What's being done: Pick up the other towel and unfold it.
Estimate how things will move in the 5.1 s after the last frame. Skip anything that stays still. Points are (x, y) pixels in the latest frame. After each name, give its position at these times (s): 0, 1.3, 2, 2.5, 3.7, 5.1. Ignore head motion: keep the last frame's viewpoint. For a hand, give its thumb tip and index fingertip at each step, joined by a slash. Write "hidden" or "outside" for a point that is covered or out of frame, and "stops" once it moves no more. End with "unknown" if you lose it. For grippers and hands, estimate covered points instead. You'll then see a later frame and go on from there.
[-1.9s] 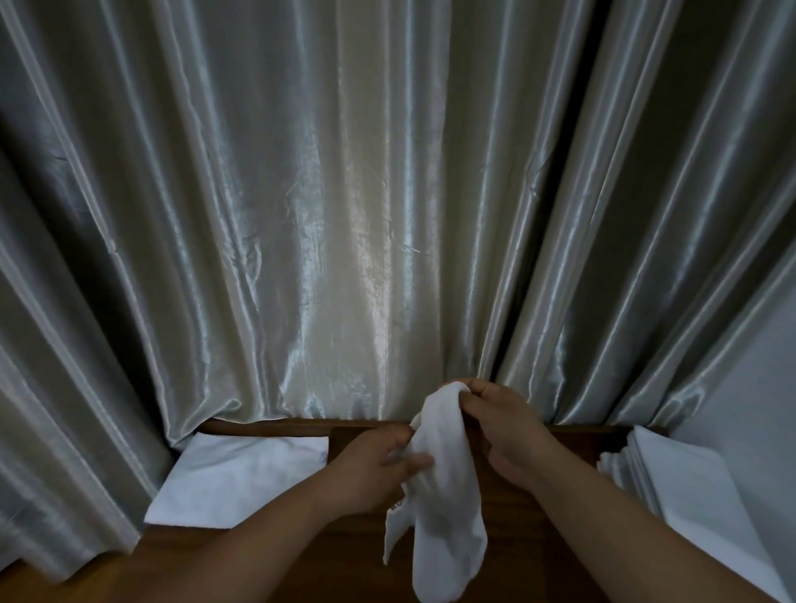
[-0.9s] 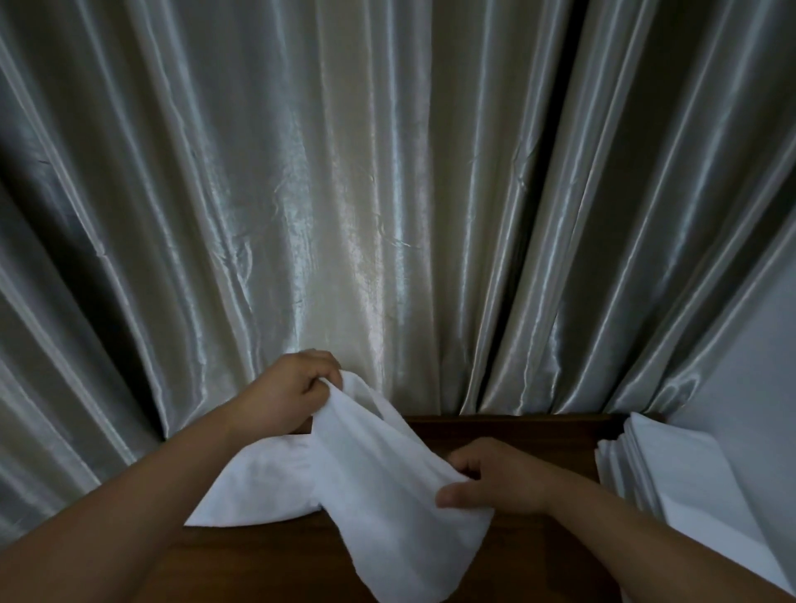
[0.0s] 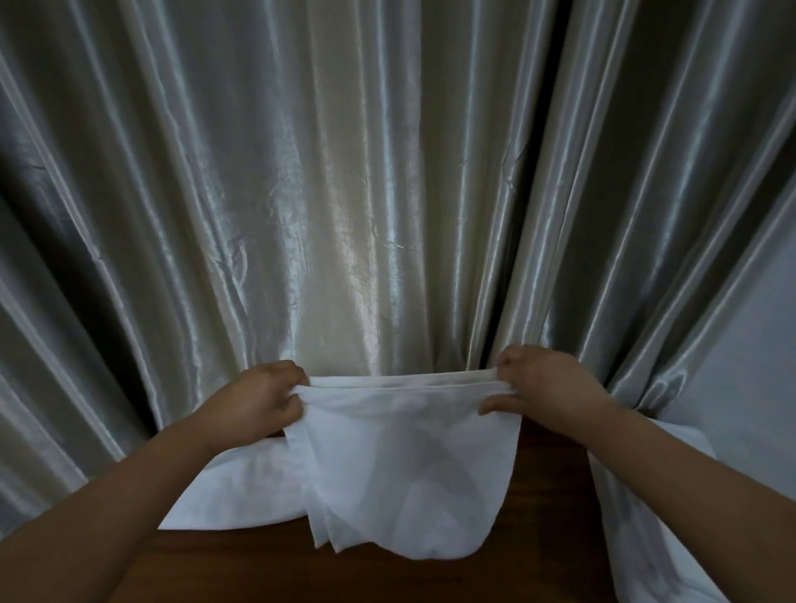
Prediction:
white towel: (404, 460) (406, 446) (386, 475) (432, 498) (452, 441) (407, 443)
left hand: (297, 399)/(303, 401) (322, 363)/(327, 345) (400, 392)/(400, 366) (389, 412)/(377, 397) (409, 492)/(426, 454) (322, 393)/(296, 391)
right hand: (473, 408)/(495, 385) (519, 378)/(528, 388) (386, 407)/(383, 350) (388, 410)/(391, 398) (456, 318)/(446, 313) (540, 387)/(538, 388)

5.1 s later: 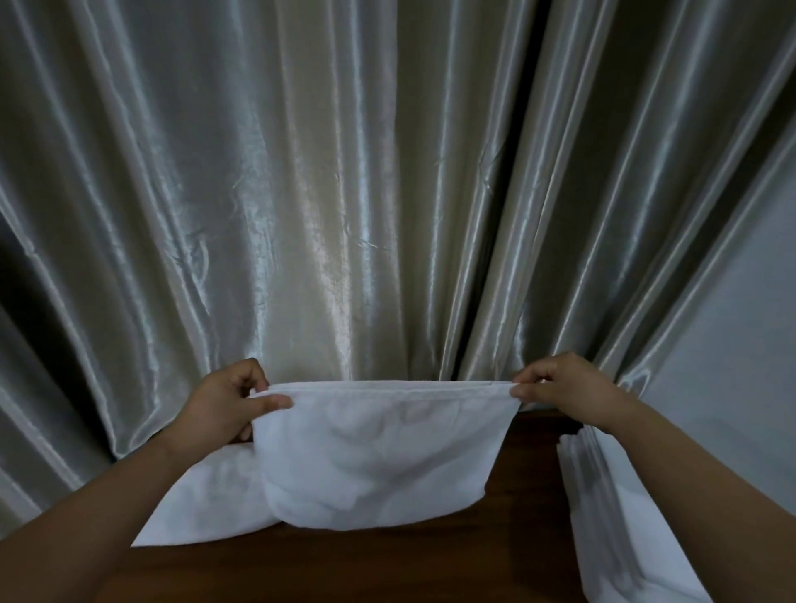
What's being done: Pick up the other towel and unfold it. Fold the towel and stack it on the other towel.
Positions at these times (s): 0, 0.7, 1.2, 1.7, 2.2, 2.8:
white towel: (379, 453) (394, 433) (392, 473) (393, 581) (394, 550) (402, 562)
left hand: (289, 401)/(260, 399) (296, 382)/(290, 382) (292, 496)/(293, 498) outside (312, 502)/(310, 499) (321, 516)/(325, 499)
right hand: (514, 391)/(512, 392) (501, 370)/(498, 375) (502, 499)/(495, 498) outside (471, 500)/(470, 493) (466, 518)/(461, 500)

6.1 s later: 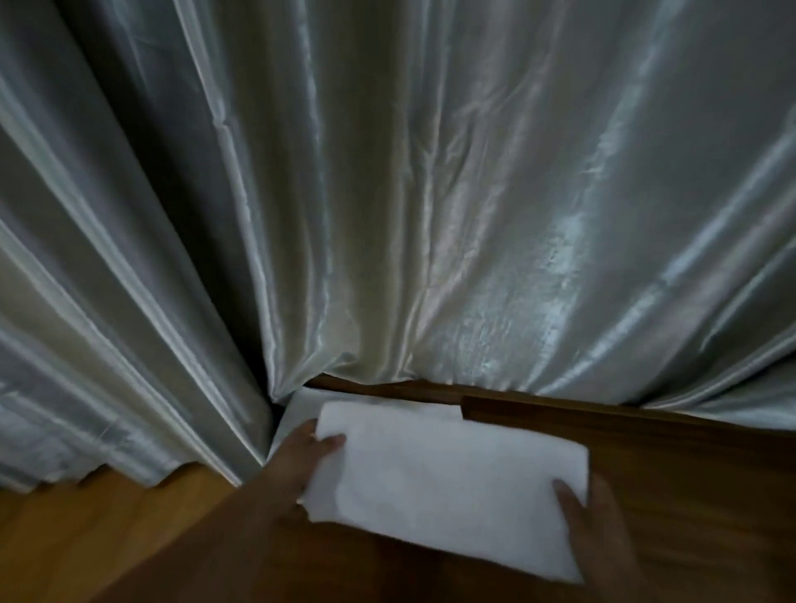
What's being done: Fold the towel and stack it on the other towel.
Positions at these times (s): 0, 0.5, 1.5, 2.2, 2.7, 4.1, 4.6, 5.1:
white towel: (448, 485) (372, 451) (361, 456) (369, 466) (484, 486) outside outside outside
white towel: (305, 408) (305, 408) (378, 410) (367, 540) (444, 546) outside hidden hidden
left hand: (351, 431)/(334, 423) (294, 414)/(282, 401) (292, 424)/(274, 421) (301, 426)/(285, 428) (394, 429)/(382, 419) outside unknown
right hand: (555, 473)/(574, 475) (461, 440)/(480, 444) (431, 442)/(447, 455) (445, 452)/(452, 461) (602, 490)/(604, 504) outside unknown

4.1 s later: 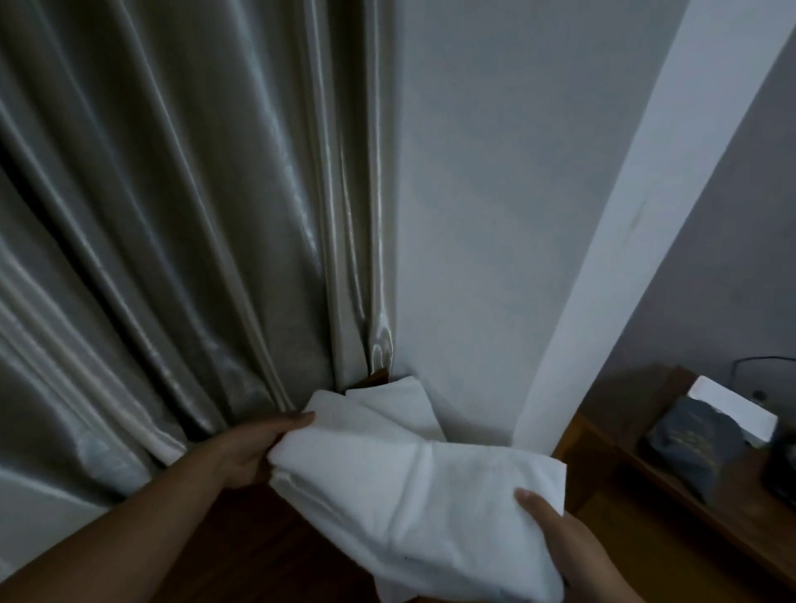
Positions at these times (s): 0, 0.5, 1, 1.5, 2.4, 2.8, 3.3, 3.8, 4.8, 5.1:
white towel: (423, 497) (416, 448) (411, 406) (405, 432) (409, 450) (407, 448) (406, 448) (402, 448) (398, 440) (404, 439)

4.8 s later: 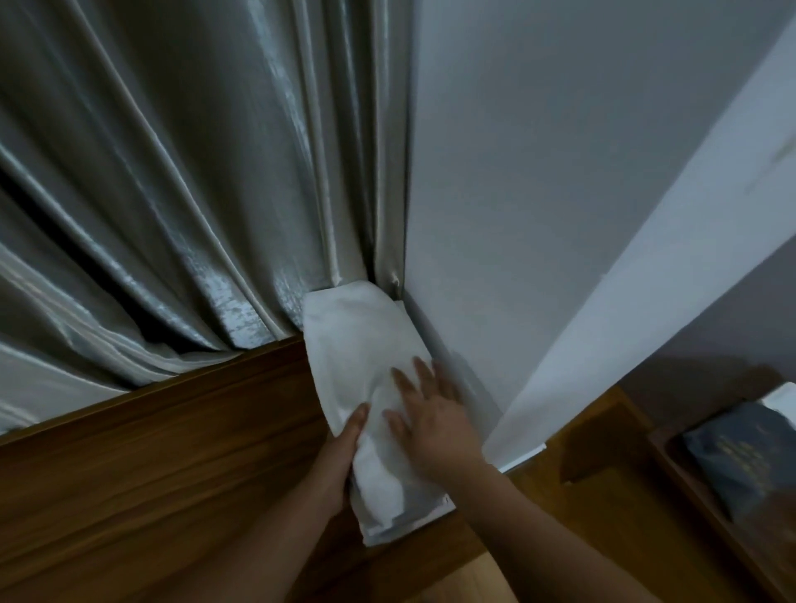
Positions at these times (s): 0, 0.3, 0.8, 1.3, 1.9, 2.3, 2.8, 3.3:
white towel: (369, 388) (378, 388) (397, 384) (398, 386) (410, 395) (403, 395) stops
left hand: (370, 406)/(372, 414) (377, 403)/(375, 411) (397, 397)/(395, 404) (393, 396)/(396, 404) (369, 348)/(349, 340) (367, 346)/(337, 341) (379, 327)/(380, 297) (422, 329)/(410, 302)
right hand: (388, 408)/(398, 364) (381, 431)/(390, 384) (402, 442)/(405, 394) (406, 442)/(405, 394) (503, 435)/(481, 444) (487, 446)/(488, 432) (392, 465)/(404, 417) (392, 465)/(405, 421)

